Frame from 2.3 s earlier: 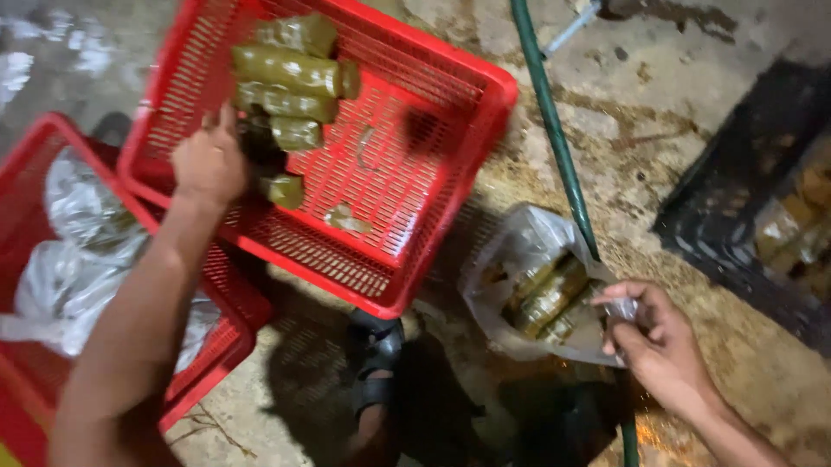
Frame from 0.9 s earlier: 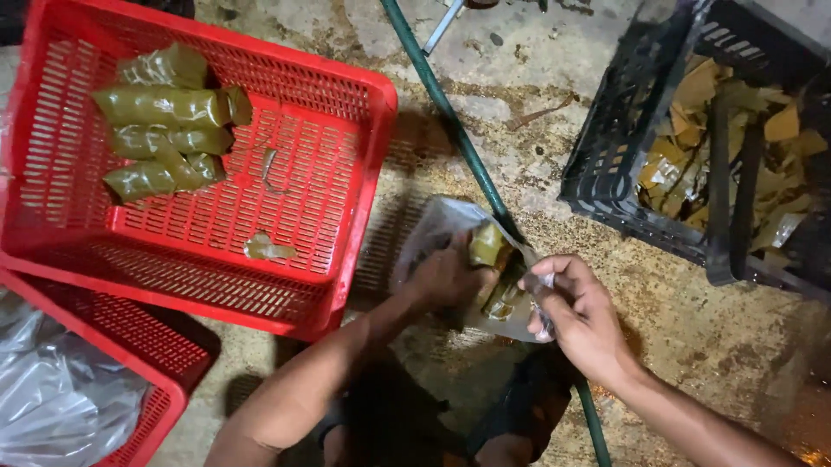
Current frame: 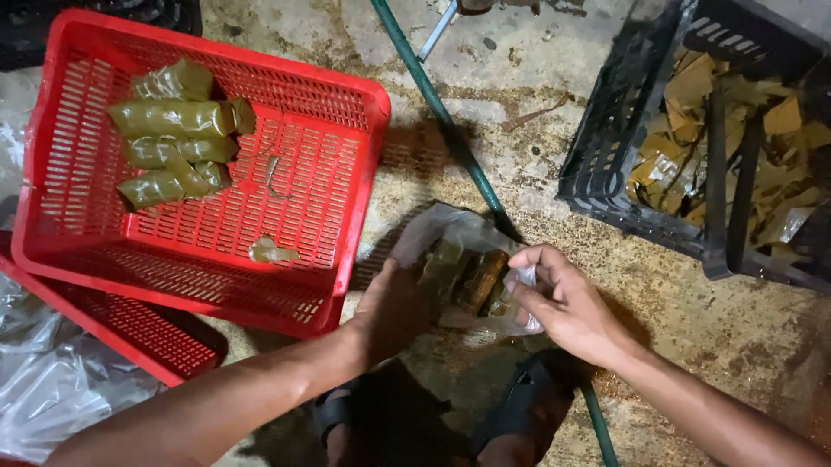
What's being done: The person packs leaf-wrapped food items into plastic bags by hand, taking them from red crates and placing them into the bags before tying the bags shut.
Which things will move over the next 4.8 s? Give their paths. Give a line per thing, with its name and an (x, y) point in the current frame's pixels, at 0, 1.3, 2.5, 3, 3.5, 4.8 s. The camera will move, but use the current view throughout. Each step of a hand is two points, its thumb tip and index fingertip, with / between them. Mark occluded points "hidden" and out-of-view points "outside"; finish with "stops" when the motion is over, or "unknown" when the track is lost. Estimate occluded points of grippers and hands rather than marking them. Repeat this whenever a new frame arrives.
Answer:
clear plastic bag of leaf-wrapped rolls: (464, 272) (467, 272) (471, 258) (467, 258) (461, 255) (459, 259)
left hand: (420, 322)/(434, 301) (417, 281)/(414, 222) (486, 292)/(468, 317) (490, 285)/(488, 247) (480, 282)/(486, 247) (475, 264)/(457, 206)
right hand: (519, 290)/(516, 265) (517, 300)/(509, 280) (522, 253)/(524, 266) (505, 259)/(513, 258) (495, 279)/(502, 269) (484, 266)/(496, 230)

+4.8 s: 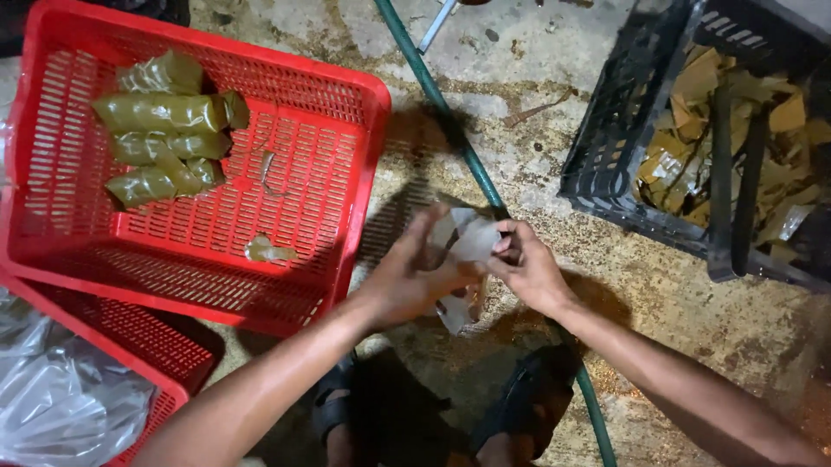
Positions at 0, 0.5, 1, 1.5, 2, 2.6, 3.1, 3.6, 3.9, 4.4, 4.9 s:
clear plastic bag of leaf-wrapped rolls: (462, 263) (448, 265) (452, 261) (461, 260) (446, 260) (431, 270) (442, 262) (439, 258) (448, 263) stops
left hand: (482, 274)/(462, 211) (438, 276)/(437, 229) (457, 273)/(455, 235) (451, 271)/(447, 225) (441, 262)/(444, 220) (422, 271)/(421, 241) (420, 255)/(401, 231) (401, 291)/(406, 267) (434, 275)/(444, 262) (423, 243)/(430, 237) (452, 252)/(442, 232)
right hand: (486, 269)/(498, 231) (466, 258)/(479, 226) (470, 255)/(474, 259) (490, 256)/(495, 246) (456, 268)/(459, 256) (430, 289)/(421, 237) (450, 282)/(438, 274) (458, 228)/(442, 232) (429, 274)/(425, 265) (432, 259)/(432, 272) (459, 270)/(447, 265)

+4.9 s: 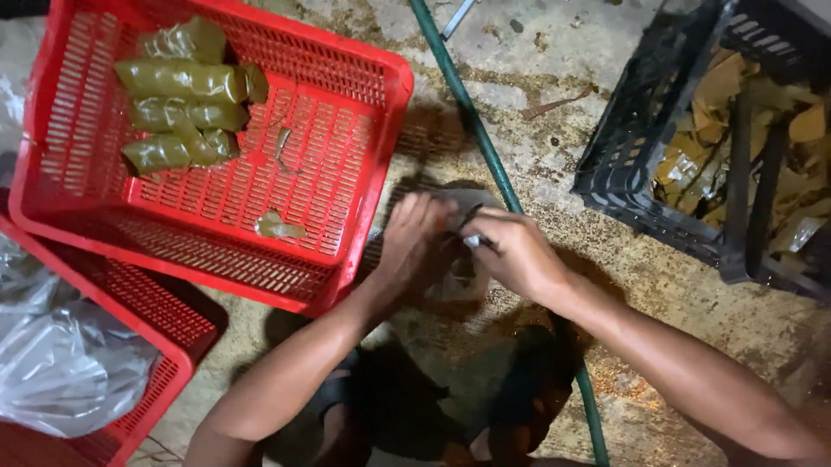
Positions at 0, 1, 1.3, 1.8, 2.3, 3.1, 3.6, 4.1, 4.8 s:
left hand: (464, 234)/(456, 213) (431, 248)/(435, 222) (441, 211)/(446, 230) (443, 242)/(441, 233) (451, 235)/(463, 231) (474, 240)/(472, 240) (481, 244)/(483, 241) (473, 237)/(478, 242) (476, 252)/(473, 246)
right hand: (470, 253)/(459, 247) (502, 268)/(503, 270) (489, 228)/(486, 240) (479, 256)/(475, 255) (477, 263)/(474, 259) (491, 233)/(493, 254) (491, 228)/(503, 235) (491, 245)/(492, 248) (493, 243)/(484, 233)

